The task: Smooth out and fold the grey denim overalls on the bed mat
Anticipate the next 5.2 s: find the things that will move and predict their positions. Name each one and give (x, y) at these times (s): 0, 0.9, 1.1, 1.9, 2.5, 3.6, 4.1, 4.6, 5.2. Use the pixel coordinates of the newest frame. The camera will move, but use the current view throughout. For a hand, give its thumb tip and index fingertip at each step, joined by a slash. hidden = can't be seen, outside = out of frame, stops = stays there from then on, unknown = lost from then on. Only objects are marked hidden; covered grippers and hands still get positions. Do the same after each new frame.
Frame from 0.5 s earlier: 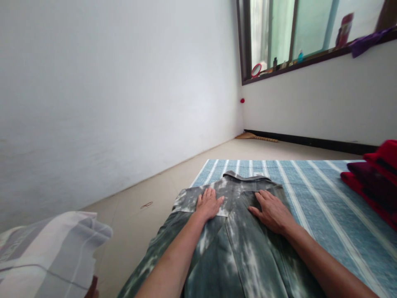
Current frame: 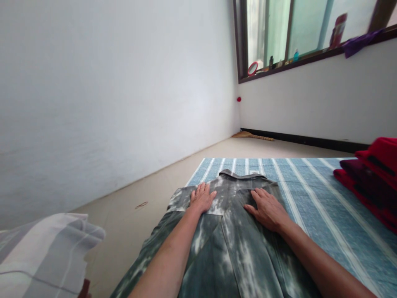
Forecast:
left hand: (215, 191)/(208, 185) (211, 195)/(208, 188) (209, 196)/(208, 188) (205, 197)/(200, 188) unknown

